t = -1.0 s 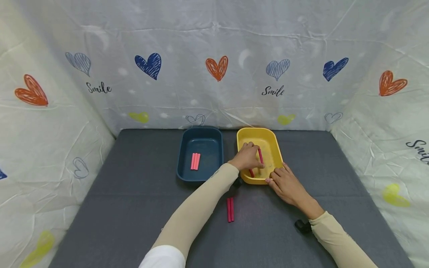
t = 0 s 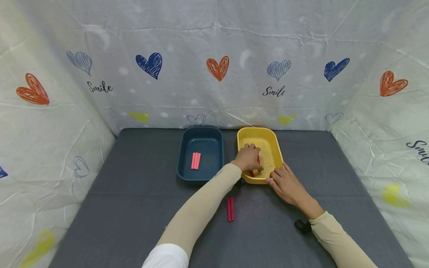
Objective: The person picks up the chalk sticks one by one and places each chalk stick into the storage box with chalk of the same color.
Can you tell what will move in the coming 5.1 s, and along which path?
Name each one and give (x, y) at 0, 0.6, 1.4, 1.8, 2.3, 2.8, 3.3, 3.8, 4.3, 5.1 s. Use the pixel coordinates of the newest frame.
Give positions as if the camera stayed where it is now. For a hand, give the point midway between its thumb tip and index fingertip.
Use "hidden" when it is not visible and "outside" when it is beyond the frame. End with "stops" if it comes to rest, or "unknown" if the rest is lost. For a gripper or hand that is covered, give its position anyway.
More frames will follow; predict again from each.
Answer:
left hand: (248, 158) (247, 157) (246, 161) (239, 169) (233, 177) (225, 183) (223, 196) (219, 201) (218, 205) (218, 207)

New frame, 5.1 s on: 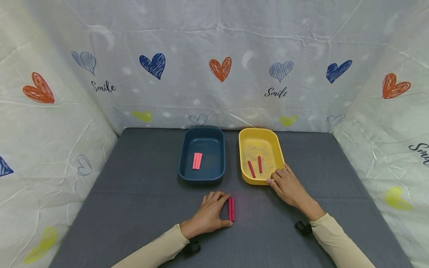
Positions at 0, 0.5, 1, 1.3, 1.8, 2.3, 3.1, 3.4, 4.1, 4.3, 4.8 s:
dark pink chalk stick: (230, 209) (229, 209) (232, 207) (236, 206) (245, 194) (251, 176) (260, 156) (260, 154) (262, 153) (263, 153) (259, 154)
left hand: (219, 207) (218, 207) (221, 205) (225, 204) (234, 191) (240, 175) (248, 157) (247, 153) stops

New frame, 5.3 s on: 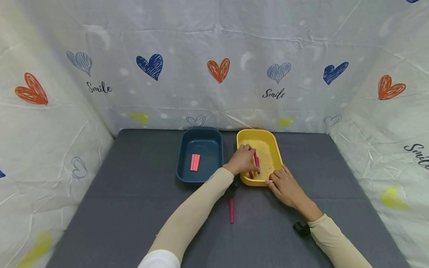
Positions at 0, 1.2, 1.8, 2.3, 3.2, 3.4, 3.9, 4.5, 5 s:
left hand: (244, 160) (245, 161) (245, 159) (243, 161) (235, 176) (229, 180) (224, 186) (220, 196) (220, 203)

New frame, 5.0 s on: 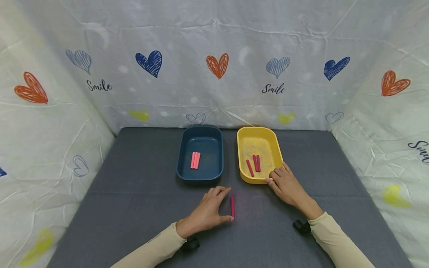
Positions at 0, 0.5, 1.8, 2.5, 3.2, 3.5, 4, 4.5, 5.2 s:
dark pink chalk stick: (233, 208) (233, 208) (232, 209) (233, 201) (235, 182) (240, 175) (249, 167) (253, 160) (255, 154)
left hand: (220, 201) (219, 203) (219, 207) (220, 199) (223, 181) (227, 174) (236, 167) (239, 160) (241, 154)

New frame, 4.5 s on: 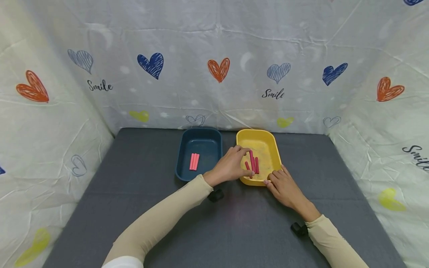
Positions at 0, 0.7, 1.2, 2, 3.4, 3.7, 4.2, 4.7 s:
dark pink chalk stick: (253, 162) (254, 156) (260, 155) (262, 159) (266, 170) stops
left hand: (239, 161) (240, 155) (246, 155) (249, 160) (247, 161) (247, 160) (246, 160) (239, 167)

